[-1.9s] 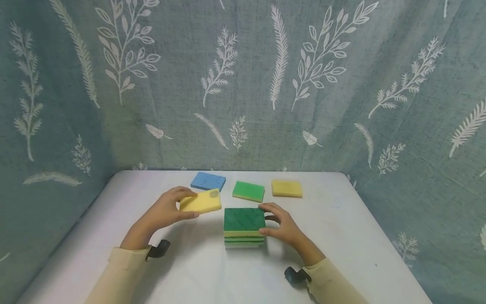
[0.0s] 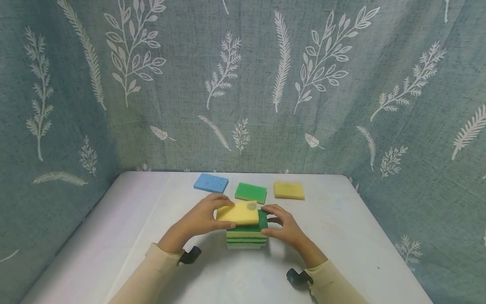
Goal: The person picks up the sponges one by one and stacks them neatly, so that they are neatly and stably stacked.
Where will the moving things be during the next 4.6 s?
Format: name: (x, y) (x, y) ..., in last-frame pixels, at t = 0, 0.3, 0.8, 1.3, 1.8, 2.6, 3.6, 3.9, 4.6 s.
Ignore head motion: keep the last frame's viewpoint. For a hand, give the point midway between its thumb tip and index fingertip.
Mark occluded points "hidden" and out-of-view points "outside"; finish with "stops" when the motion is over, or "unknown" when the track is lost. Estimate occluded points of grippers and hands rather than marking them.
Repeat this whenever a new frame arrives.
yellow sponge with a round grey spot: (238, 213) (243, 214) (246, 214) stops
left hand: (229, 215) (234, 216) (237, 216) (238, 217) (238, 218) (219, 199) (209, 188) (208, 185) (205, 183)

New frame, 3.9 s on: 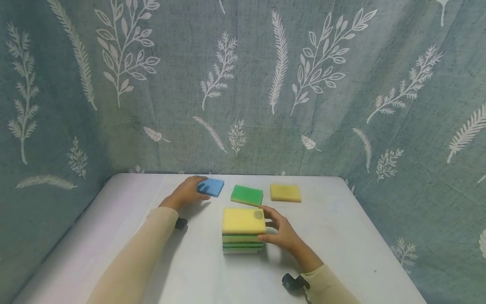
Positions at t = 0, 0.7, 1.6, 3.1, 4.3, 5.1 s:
blue sponge: (210, 187) (210, 186) (210, 189) (229, 190) (240, 211) (242, 213)
left hand: (203, 187) (201, 185) (198, 190) (215, 194) (224, 215) (222, 217)
right hand: (251, 220) (252, 220) (252, 219) (253, 216) (253, 208) (254, 212)

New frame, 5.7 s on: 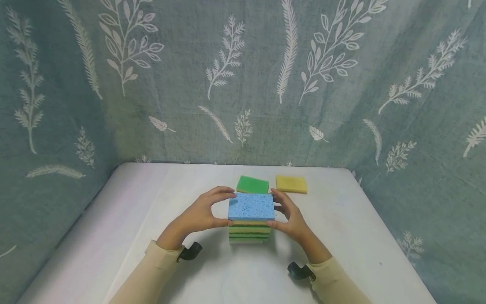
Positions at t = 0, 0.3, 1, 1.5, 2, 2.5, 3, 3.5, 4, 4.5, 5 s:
light green-topped sponge: (253, 185) (253, 185) (253, 185) (253, 185) (253, 185) (253, 187) (252, 186) (254, 185) (258, 179) (261, 181) (262, 181)
right hand: (263, 204) (263, 204) (262, 205) (273, 188) (262, 185) (251, 188) (250, 188) (252, 187) (257, 181) (262, 183) (264, 183)

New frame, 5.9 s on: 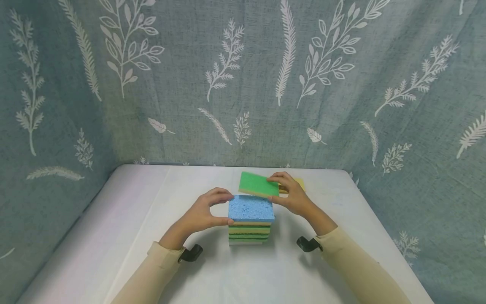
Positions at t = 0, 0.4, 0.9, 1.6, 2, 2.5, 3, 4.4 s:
light green-topped sponge: (259, 186) (256, 192) (252, 199) (250, 204) stops
right hand: (261, 188) (259, 194) (255, 201) (254, 207) (254, 207) (254, 208) (254, 208) (275, 188)

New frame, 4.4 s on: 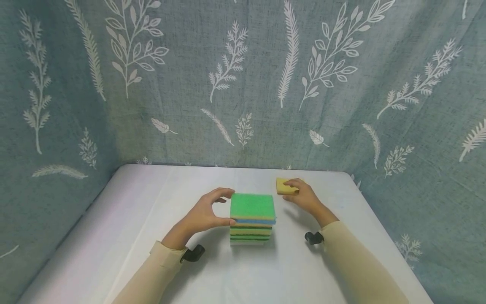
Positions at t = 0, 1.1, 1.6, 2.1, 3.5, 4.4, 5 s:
plain yellow sponge: (288, 186) (289, 186) (288, 185) (287, 185) (280, 178) (272, 181) (263, 190)
right hand: (277, 189) (288, 189) (287, 189) (285, 188) (277, 181) (270, 185) (260, 194)

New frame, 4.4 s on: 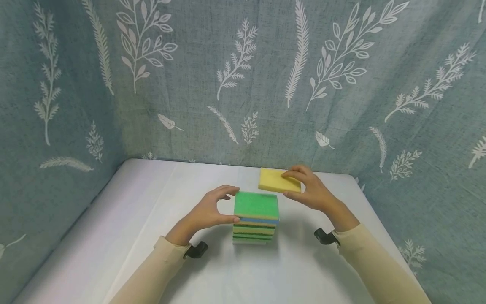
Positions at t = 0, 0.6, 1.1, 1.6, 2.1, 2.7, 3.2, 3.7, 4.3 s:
plain yellow sponge: (279, 181) (270, 190) (263, 196) (259, 200) stops
right hand: (275, 184) (266, 193) (259, 199) (256, 202) (255, 204) (263, 201) (265, 200) stops

